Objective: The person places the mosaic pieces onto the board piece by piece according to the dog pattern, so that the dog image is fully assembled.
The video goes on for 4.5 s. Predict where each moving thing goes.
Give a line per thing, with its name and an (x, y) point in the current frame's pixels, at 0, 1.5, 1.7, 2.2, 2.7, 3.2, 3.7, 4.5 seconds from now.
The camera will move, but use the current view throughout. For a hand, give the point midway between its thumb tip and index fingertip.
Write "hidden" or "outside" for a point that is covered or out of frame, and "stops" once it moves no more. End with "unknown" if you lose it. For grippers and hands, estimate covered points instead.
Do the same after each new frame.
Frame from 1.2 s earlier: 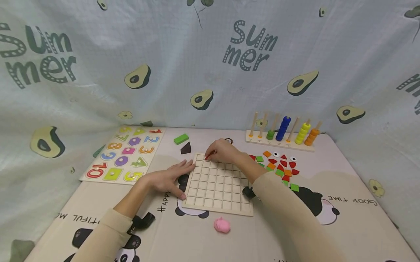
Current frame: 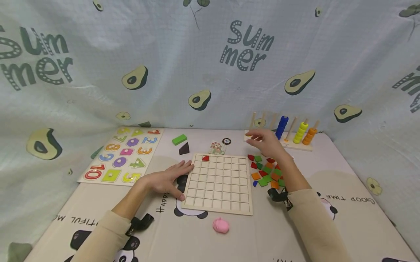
red quarter-circle tile: (270, 160) (270, 160) (270, 160) (270, 160) (270, 160) (270, 160) (271, 159) (235, 145)
right hand: (242, 139) (210, 154) (210, 156) (210, 158) (229, 147) (267, 147) (267, 159) (231, 143)

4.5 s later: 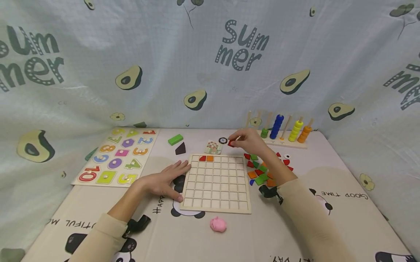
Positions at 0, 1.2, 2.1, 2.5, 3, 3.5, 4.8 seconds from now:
red quarter-circle tile: (232, 144) (216, 159) stops
red quarter-circle tile: (278, 161) (278, 161) (278, 161) (278, 160) (277, 158) (231, 149) (194, 164)
right hand: (228, 142) (212, 159) (267, 147) (273, 160) (272, 160) (228, 148) (193, 162)

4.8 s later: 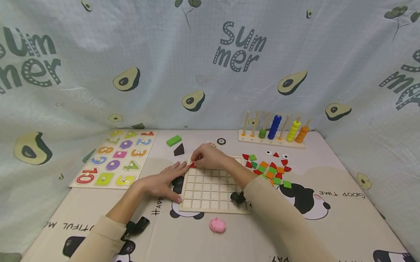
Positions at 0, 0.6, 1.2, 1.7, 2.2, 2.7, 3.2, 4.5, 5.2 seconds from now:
white eye tile: (268, 153) (269, 152) (269, 152) (259, 146) (215, 150) (201, 165) stops
right hand: (192, 163) (246, 143) (264, 152) (255, 145) (212, 148) (198, 163) (197, 164) (272, 152) (267, 149)

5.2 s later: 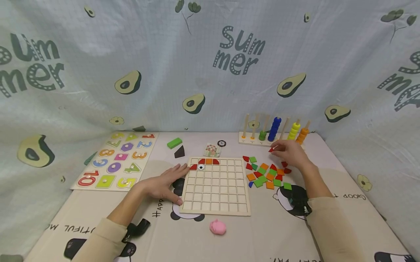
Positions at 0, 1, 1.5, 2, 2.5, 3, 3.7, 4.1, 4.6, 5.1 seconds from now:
red triangle tile: (271, 150) (207, 164) (208, 168) stops
white eye tile: (285, 159) (285, 159) (285, 159) (285, 159) (285, 159) (286, 158) (286, 157) (273, 149) (230, 154) (216, 168)
right hand: (268, 150) (206, 164) (205, 168) (205, 168) (229, 148) (270, 150) (283, 157) (269, 148) (226, 153) (212, 166)

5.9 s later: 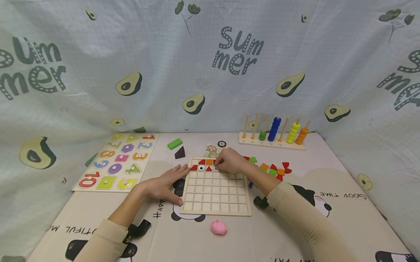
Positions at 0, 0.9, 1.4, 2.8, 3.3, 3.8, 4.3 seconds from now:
red quarter-circle tile: (247, 158) (247, 158) (246, 157) (224, 170) stops
right hand: (212, 168) (245, 154) (243, 157) (219, 171) (219, 170) (246, 153) (251, 157)

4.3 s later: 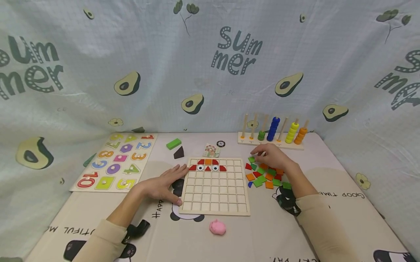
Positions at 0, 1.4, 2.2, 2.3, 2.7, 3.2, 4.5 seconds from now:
green square tile: (252, 159) (194, 174) stops
right hand: (250, 157) (191, 175) (189, 176) (189, 176) (203, 163) (246, 159) (244, 166)

